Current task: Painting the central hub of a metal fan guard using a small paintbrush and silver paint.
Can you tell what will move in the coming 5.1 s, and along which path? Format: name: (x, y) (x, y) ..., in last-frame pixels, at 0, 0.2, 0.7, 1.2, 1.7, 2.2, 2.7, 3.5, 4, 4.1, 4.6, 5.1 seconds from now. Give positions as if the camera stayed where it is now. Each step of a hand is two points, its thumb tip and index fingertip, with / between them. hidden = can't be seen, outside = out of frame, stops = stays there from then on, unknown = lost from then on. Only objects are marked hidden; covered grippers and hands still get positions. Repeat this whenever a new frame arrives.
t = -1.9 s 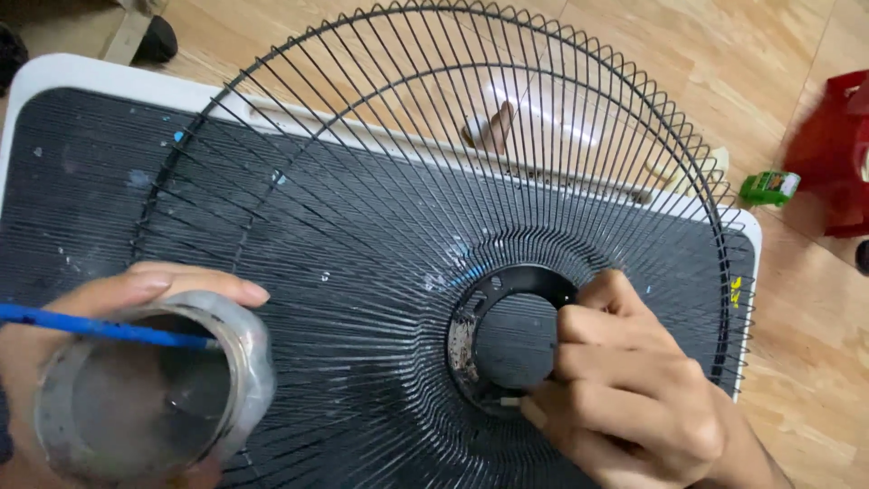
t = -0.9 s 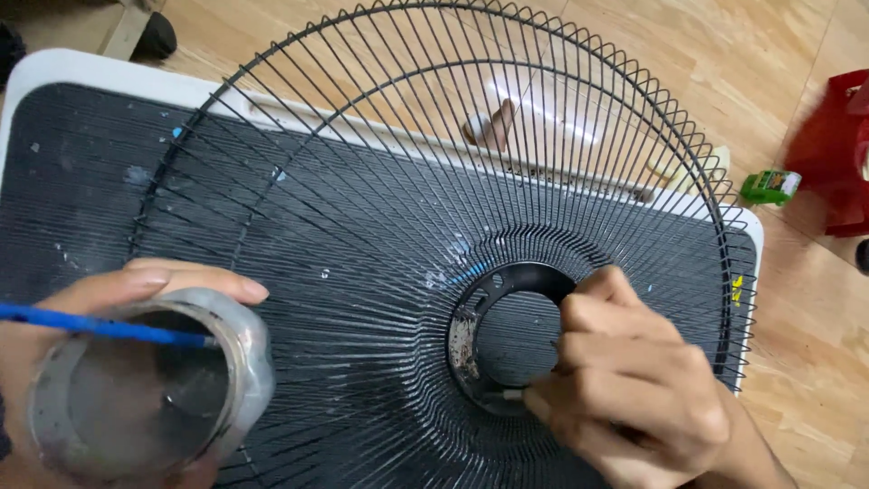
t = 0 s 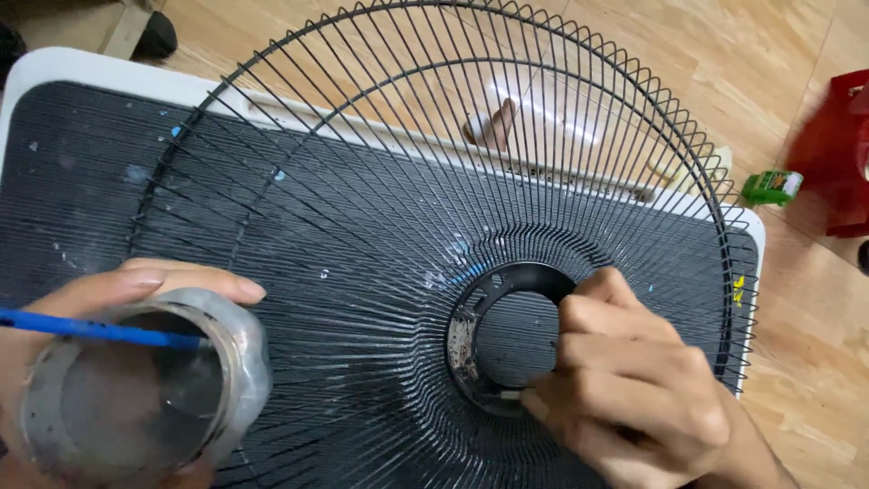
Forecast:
small glass jar: (144, 387) (141, 387) (142, 390) (142, 380) (144, 382) (140, 375) (177, 360) (347, 366) (245, 375) (246, 375) (243, 375) (309, 402)
blue-handled paintbrush: (76, 327) (78, 329) (79, 336) (77, 315) (80, 321) (81, 312) (73, 280) (700, 380) (718, 343) (711, 351) (714, 355) (669, 457)
thin metal scraper tool: (523, 395) (521, 387) (518, 398) (513, 380) (514, 389) (509, 389) (525, 375) (601, 347) (657, 326) (658, 331) (674, 327) (716, 346)
left hand: (193, 458)/(166, 265) (189, 440)/(166, 268) (203, 485)/(170, 271) (201, 441)/(157, 265) (204, 464)/(174, 273) (206, 477)/(167, 261) (226, 436)/(159, 268) (388, 442)/(370, 265) (299, 453)/(235, 272) (301, 451)/(232, 271) (305, 452)/(231, 276) (355, 470)/(326, 316)
right hand: (529, 404)/(551, 425) (532, 403)/(557, 426) (526, 397)/(568, 432) (518, 389)/(556, 416) (524, 398)/(553, 423) (519, 400)/(552, 422) (540, 378)/(571, 397) (713, 354)/(670, 357) (692, 346)/(649, 361) (707, 357)/(652, 362) (730, 360)/(669, 360) (642, 439)/(587, 443)

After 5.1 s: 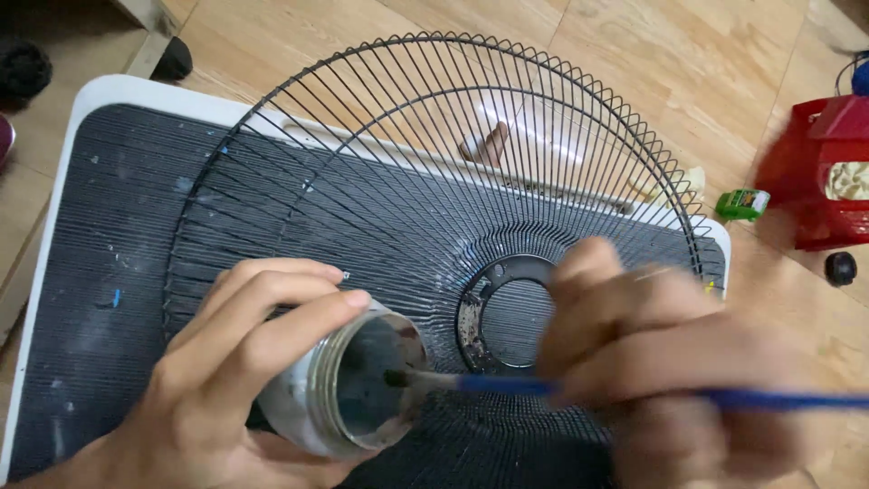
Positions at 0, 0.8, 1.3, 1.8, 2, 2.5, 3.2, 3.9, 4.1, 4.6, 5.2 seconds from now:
small glass jar: (342, 380) (321, 363) (335, 374) (331, 385) (261, 351) (237, 343) (249, 350) (240, 353) (237, 353) (247, 345) (252, 341)
blue-handled paintbrush: (652, 394) (690, 396) (627, 436) (478, 386) (354, 257) (183, 284) (193, 280) (189, 289) (185, 287) (188, 266) (184, 222)
thin metal scraper tool: (689, 329) (731, 353) (666, 403) (450, 327) (674, 306) (608, 389) (556, 428) (534, 413) (532, 411) (529, 408) (533, 404)
left hand: (378, 445)/(361, 303) (349, 385)/(369, 358) (357, 413)/(328, 335) (359, 429)/(315, 309) (323, 418)/(231, 263) (315, 409)/(219, 258) (330, 398)/(230, 258) (310, 422)/(228, 251) (313, 418)/(226, 254) (319, 390)/(224, 258) (316, 378)/(223, 251)
right hand: (631, 381)/(589, 391) (763, 382)/(711, 370) (637, 468)/(620, 464) (443, 465)/(428, 367) (670, 362)/(627, 281) (613, 440)/(611, 384) (551, 420)/(554, 423) (527, 405)/(551, 433) (527, 405)/(558, 426) (524, 407)/(550, 427) (524, 408)/(541, 432)

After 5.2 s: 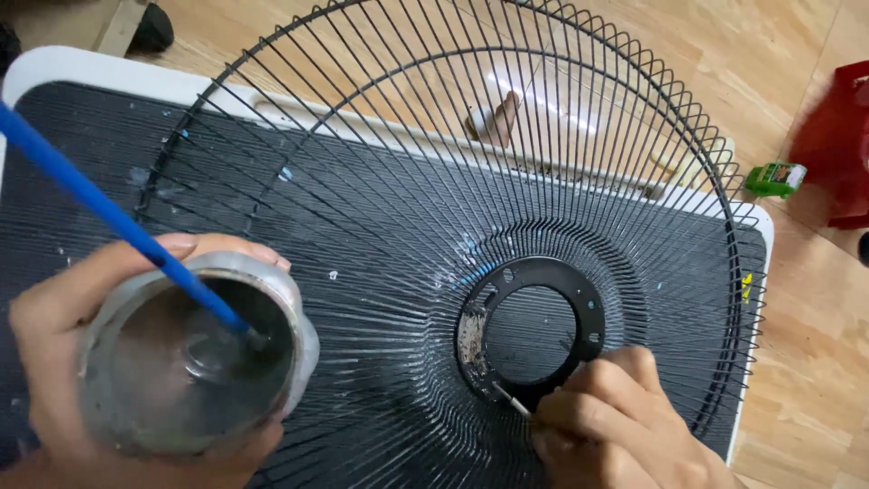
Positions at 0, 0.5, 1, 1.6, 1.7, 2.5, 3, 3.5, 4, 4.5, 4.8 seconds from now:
blue-handled paintbrush: (109, 213) (111, 203) (108, 205) (114, 180) (111, 193) (126, 181) (130, 181) (132, 183) (148, 172) stops
left hand: (281, 391)/(156, 249) (283, 407)/(162, 254) (279, 401)/(156, 258) (280, 407)/(150, 255) (277, 404)/(145, 257) (288, 412)/(159, 254) (287, 412)/(156, 251) (288, 412)/(159, 249) (288, 408)/(164, 255) (296, 387)/(168, 254) (297, 392)/(163, 252)
right hand: (520, 421)/(539, 450) (520, 428)/(550, 449) (524, 436)/(539, 453) (520, 413)/(539, 441) (520, 422)/(525, 443) (519, 424)/(538, 442) (524, 429)/(527, 436) (524, 433)/(534, 453) (524, 415)/(549, 439) (531, 426)/(549, 440) (530, 417)/(560, 442)

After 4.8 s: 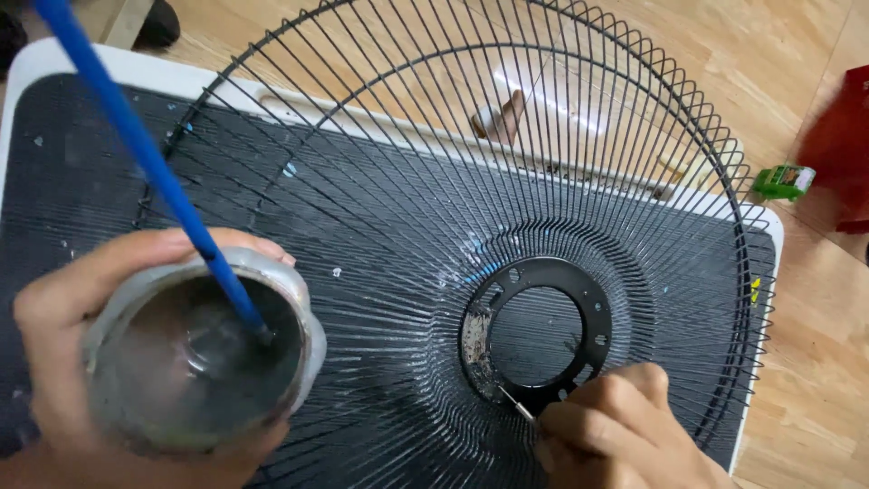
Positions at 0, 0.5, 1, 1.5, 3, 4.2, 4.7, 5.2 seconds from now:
blue-handled paintbrush: (153, 164) (151, 166) (145, 166) (141, 171) (145, 176) (171, 170) (174, 169) (160, 168)
left hand: (297, 390)/(163, 248) (297, 391)/(161, 251) (293, 403)/(165, 246) (285, 415)/(182, 245) (293, 396)/(162, 248) (289, 407)/(161, 250) (289, 405)/(167, 253) (293, 387)/(164, 254)
right hand: (532, 418)/(563, 444) (539, 422)/(555, 434) (535, 425)/(550, 451) (531, 420)/(548, 452) (528, 426)/(540, 439) (521, 415)/(546, 443) (523, 411)/(545, 445) (525, 416)/(541, 433)

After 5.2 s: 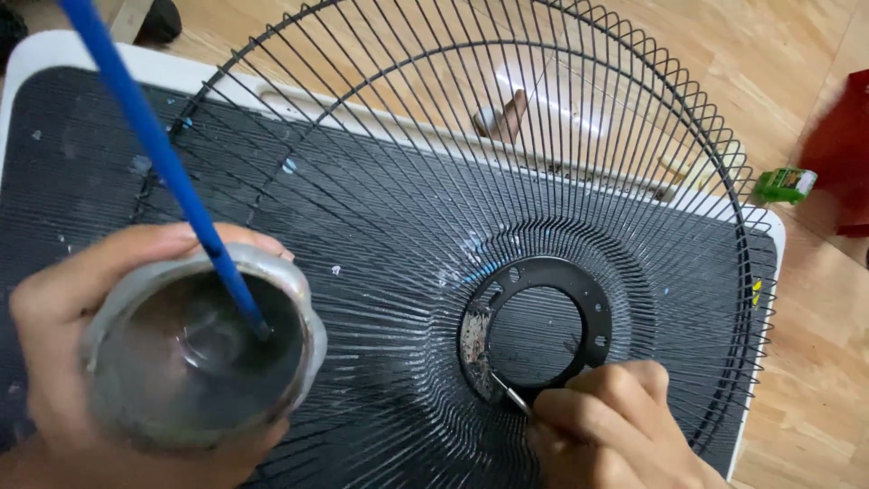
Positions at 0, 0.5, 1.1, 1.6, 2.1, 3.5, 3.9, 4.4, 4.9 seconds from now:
small glass jar: (204, 345) (208, 356) (219, 357) (217, 351) (212, 350) (215, 348) (216, 342) (211, 347) (209, 357)
blue-handled paintbrush: (164, 159) (172, 163) (196, 164) (194, 163) (185, 163) (220, 165) (217, 163) (211, 163) (203, 169)
thin metal scraper tool: (530, 413) (532, 424) (543, 428) (523, 438) (526, 431) (522, 431) (521, 427) (521, 420) (525, 419)
left hand: (293, 382)/(167, 245) (299, 395)/(170, 246) (308, 400)/(179, 250) (303, 396)/(181, 243) (299, 398)/(174, 245) (300, 413)/(172, 246) (295, 408)/(171, 239) (297, 407)/(165, 243) (294, 414)/(168, 248)
right hand: (525, 415)/(542, 433) (530, 424)/(554, 442) (546, 430)/(554, 442) (529, 438)/(545, 447) (530, 430)/(557, 449) (521, 424)/(549, 455) (517, 420)/(551, 449) (518, 413)/(550, 450) (523, 425)/(545, 449)

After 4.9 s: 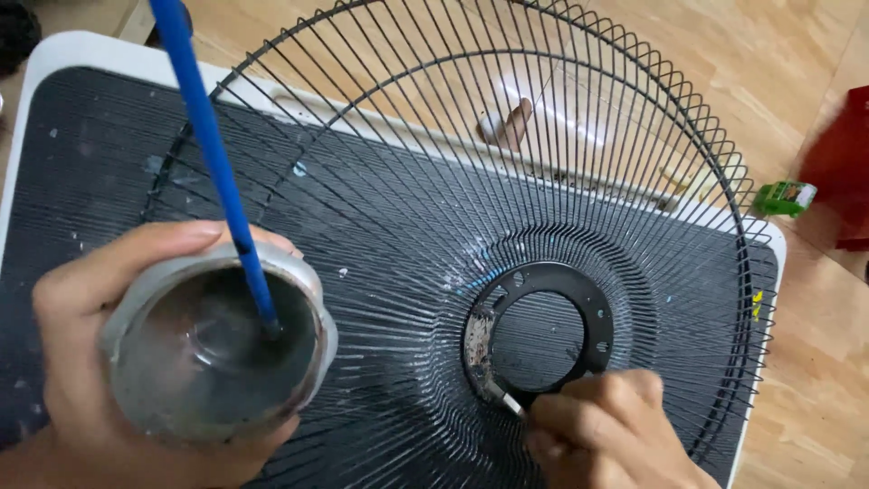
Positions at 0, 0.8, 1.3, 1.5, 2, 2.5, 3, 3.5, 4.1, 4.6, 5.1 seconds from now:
blue-handled paintbrush: (217, 159) (228, 158) (235, 161) (222, 162) (228, 164) (231, 158) (232, 157) (241, 161) (224, 158) stops

